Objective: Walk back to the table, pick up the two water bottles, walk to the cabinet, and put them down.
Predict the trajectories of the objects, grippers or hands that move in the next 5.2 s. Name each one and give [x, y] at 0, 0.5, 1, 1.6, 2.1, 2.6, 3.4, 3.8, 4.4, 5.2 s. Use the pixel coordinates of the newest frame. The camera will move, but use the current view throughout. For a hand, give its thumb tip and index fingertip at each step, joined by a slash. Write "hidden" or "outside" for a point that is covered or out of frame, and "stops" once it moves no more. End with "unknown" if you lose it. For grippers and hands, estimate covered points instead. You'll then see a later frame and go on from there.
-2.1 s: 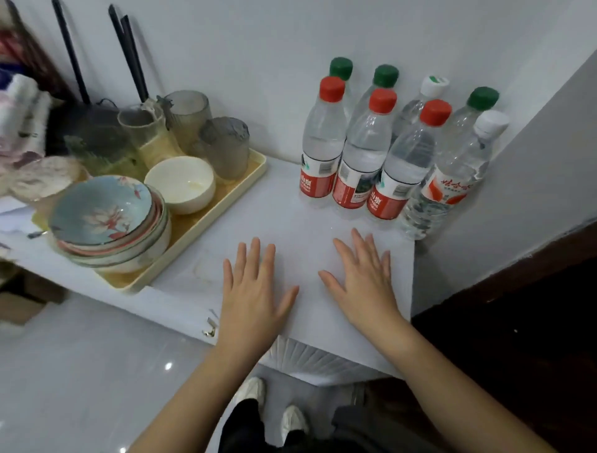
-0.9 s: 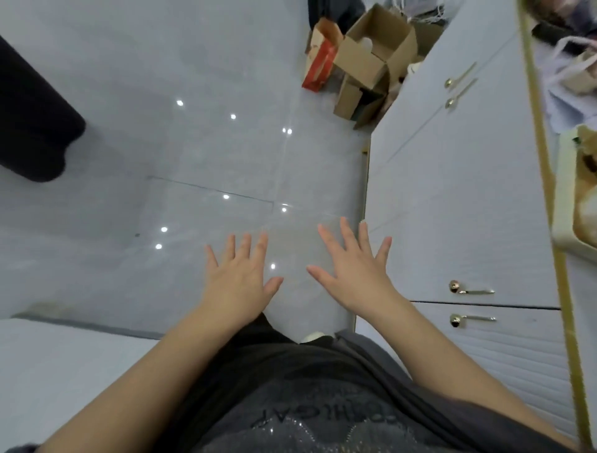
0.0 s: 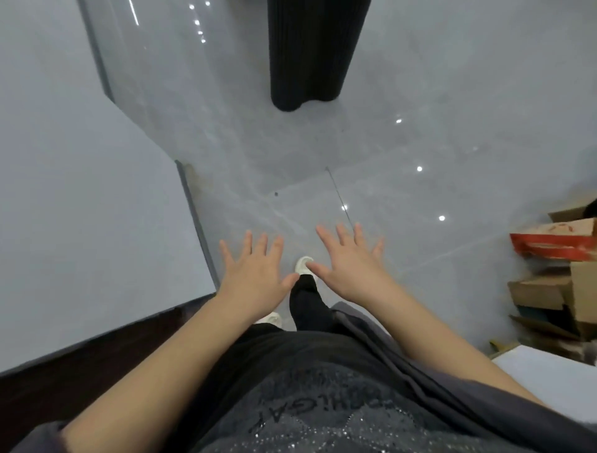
left hand: [297, 266]/[279, 229] [295, 210]/[266, 185] [246, 114]/[225, 97] [185, 10]/outside outside outside outside outside outside outside
right hand: [308, 258]/[319, 222] [309, 205]/[311, 172] [258, 118]/[266, 94] outside outside outside outside outside outside outside

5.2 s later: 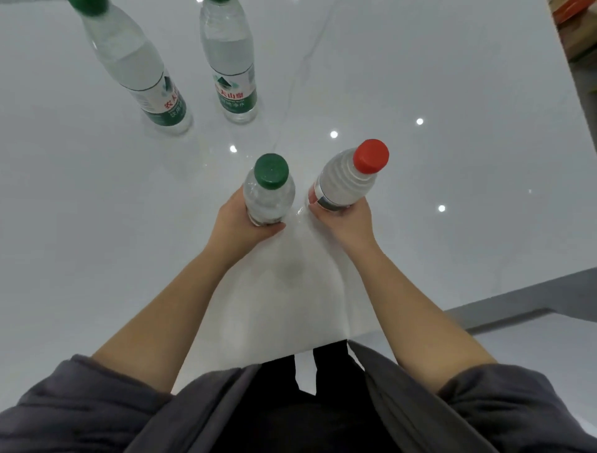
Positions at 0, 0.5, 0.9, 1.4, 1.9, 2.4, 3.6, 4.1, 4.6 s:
green-capped water bottle: [269, 193] [366, 301] [521, 360] hidden hidden hidden hidden hidden hidden
red-capped water bottle: [343, 180] [441, 325] outside hidden hidden hidden hidden hidden hidden
left hand: [284, 224]/[267, 198] [365, 331]/[358, 312] [494, 400]/[491, 362] outside unknown
right hand: [309, 204]/[322, 190] [396, 321]/[405, 312] [526, 441]/[547, 432] outside unknown

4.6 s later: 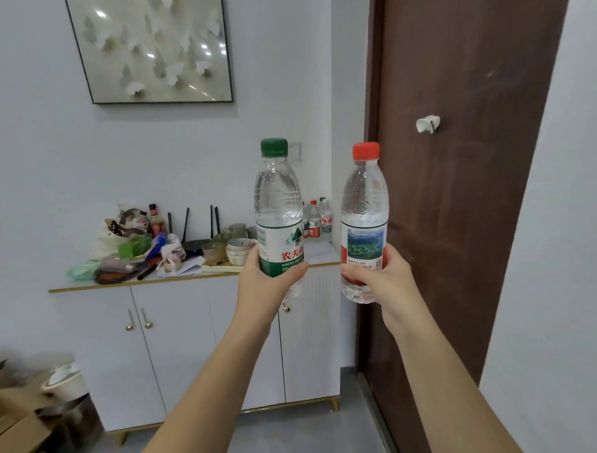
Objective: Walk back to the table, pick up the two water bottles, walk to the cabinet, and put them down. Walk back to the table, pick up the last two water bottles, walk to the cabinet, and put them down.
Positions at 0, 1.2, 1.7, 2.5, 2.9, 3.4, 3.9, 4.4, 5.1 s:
green-capped water bottle: [280, 219] [303, 206] [310, 222] [313, 223] [316, 222] [316, 222] [316, 222] hidden hidden
red-capped water bottle: [364, 224] [327, 206] [326, 219] [328, 219] [329, 220] [328, 219] [328, 219] hidden hidden
left hand: [307, 266]/[285, 243] [311, 225]/[304, 217] [316, 241]/[311, 238] [320, 242]/[312, 236] [322, 242]/[314, 237] [321, 244]/[307, 237] [308, 260]/[289, 262] [287, 310]/[263, 316] [267, 438]/outside
right hand: [340, 268]/[354, 243] [320, 225]/[328, 215] [322, 238]/[328, 232] [324, 240]/[330, 231] [324, 240]/[328, 233] [327, 242]/[335, 236] [312, 253]/[312, 245] [288, 304]/[272, 292] [261, 425]/[225, 433]

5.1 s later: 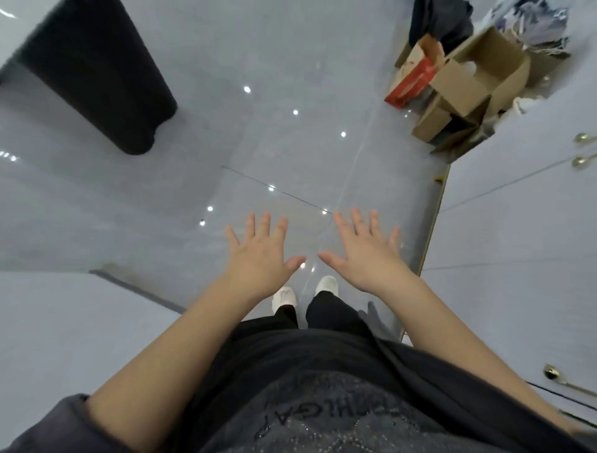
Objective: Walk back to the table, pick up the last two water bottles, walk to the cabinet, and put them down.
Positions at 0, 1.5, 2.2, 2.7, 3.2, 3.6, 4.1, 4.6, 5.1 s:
left hand: [302, 249]/[282, 210] outside outside outside outside outside outside outside outside
right hand: [320, 247]/[338, 207] [1, 68]/[7, 41] outside outside outside outside outside outside outside

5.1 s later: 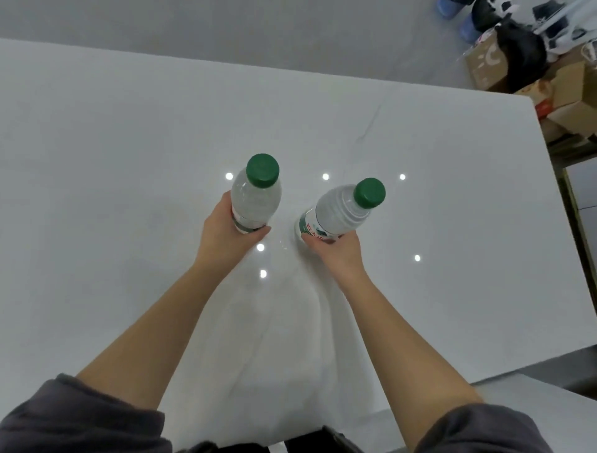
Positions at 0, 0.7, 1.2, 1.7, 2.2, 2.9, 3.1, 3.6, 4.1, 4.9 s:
green-capped water bottle: [255, 196] [334, 309] outside outside hidden hidden outside outside outside outside
green-capped water bottle: [337, 213] [413, 347] outside outside hidden hidden hidden outside outside outside
left hand: [268, 227]/[247, 200] [348, 354]/[344, 319] outside outside unknown
right hand: [303, 236]/[314, 220] [369, 355]/[381, 345] outside outside unknown

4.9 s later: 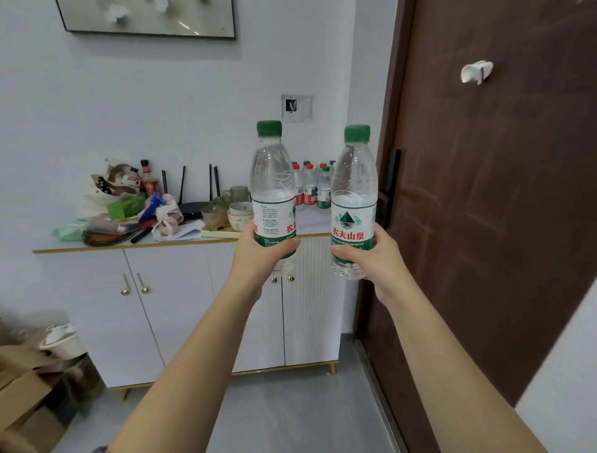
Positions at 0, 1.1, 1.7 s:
green-capped water bottle: [273, 199] [295, 183] [294, 200]
green-capped water bottle: [354, 203] [319, 184] [317, 199]
left hand: [301, 239]/[278, 215] [304, 201]/[295, 191] [301, 214]/[294, 208]
right hand: [330, 250]/[345, 223] [307, 202]/[318, 192] [307, 213]/[316, 204]

